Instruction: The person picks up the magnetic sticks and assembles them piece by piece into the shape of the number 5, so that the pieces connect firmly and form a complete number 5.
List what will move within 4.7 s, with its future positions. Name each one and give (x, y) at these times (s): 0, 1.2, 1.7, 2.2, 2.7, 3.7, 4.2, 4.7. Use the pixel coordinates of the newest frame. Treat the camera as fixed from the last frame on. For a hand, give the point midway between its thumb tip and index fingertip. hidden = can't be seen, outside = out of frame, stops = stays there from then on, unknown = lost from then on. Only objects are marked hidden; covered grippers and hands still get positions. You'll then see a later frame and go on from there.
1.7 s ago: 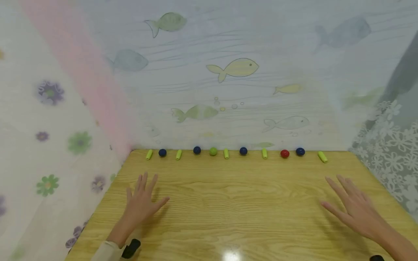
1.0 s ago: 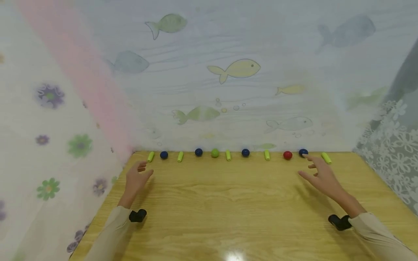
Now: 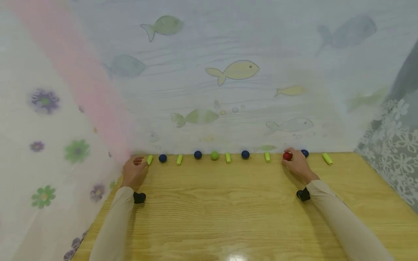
red magnetic ball: (287, 156) (274, 184) (264, 199) (259, 206) (253, 210) (245, 218) stops
lime green magnetic stick: (150, 159) (151, 158) (151, 163) (159, 169) (182, 182) (220, 214) (230, 220) (230, 219)
left hand: (144, 160) (147, 160) (146, 164) (155, 170) (178, 181) (215, 213) (225, 218) (226, 218)
right hand: (282, 156) (269, 184) (259, 200) (254, 207) (247, 210) (240, 221) stops

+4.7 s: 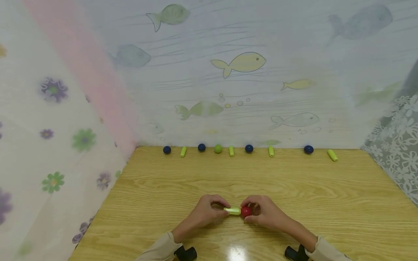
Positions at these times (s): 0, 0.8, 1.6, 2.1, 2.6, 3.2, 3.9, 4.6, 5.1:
dark blue magnetic ball: (167, 150) (167, 150) (167, 150) (167, 150) (167, 150) (167, 152) (177, 161) (193, 178) (206, 195)
left hand: (228, 210) (214, 200) (187, 171) (169, 157) (163, 148) (168, 151) (177, 160) (193, 177) (207, 194)

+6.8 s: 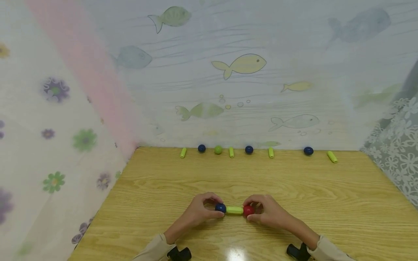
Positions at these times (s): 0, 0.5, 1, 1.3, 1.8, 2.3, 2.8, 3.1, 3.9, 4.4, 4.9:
lime green magnetic stick: (184, 153) (184, 153) (184, 153) (184, 153) (184, 153) (184, 153) (184, 153) (184, 152) (186, 161) (193, 176) (201, 191)
left hand: (222, 208) (222, 208) (217, 205) (210, 196) (195, 179) (184, 162) (180, 151) (183, 151) (183, 159) (190, 174) (198, 189)

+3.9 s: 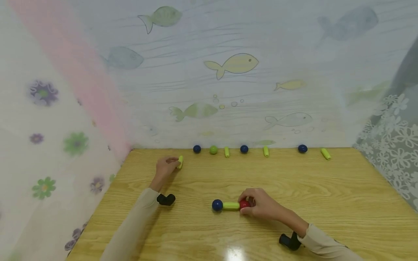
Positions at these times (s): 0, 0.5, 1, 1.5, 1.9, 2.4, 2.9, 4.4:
lime green magnetic stick: (180, 162) (188, 177) (196, 192) (202, 208) (209, 217) (214, 220) (216, 219) (221, 221)
left hand: (178, 160) (186, 175) (194, 190) (200, 205) (206, 214) (212, 216) (214, 215) (221, 218)

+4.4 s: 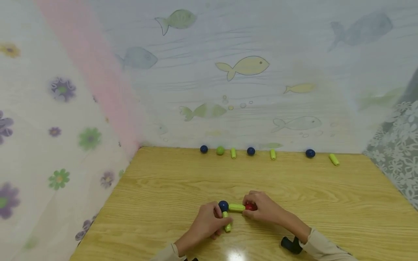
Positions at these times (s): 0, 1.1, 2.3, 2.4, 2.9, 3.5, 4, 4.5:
red magnetic ball: (250, 207) (250, 208) (251, 207) (251, 207) (251, 206) (250, 205) (250, 199) (253, 191)
lime green magnetic stick: (236, 207) (237, 207) (237, 207) (237, 207) (237, 207) (236, 206) (237, 200) (239, 192)
dark blue magnetic ball: (223, 206) (223, 207) (223, 207) (223, 207) (223, 207) (223, 205) (224, 199) (227, 191)
lime green magnetic stick: (227, 221) (222, 222) (223, 222) (223, 222) (223, 222) (223, 221) (224, 214) (227, 204)
dark blue magnetic ball: (204, 149) (204, 149) (204, 149) (204, 149) (204, 149) (204, 149) (205, 151) (206, 165)
left hand: (226, 218) (222, 217) (201, 173) (200, 168) (198, 153) (203, 148) (205, 149) (205, 164)
right hand: (241, 210) (238, 210) (239, 209) (239, 209) (239, 209) (239, 207) (240, 201) (242, 193)

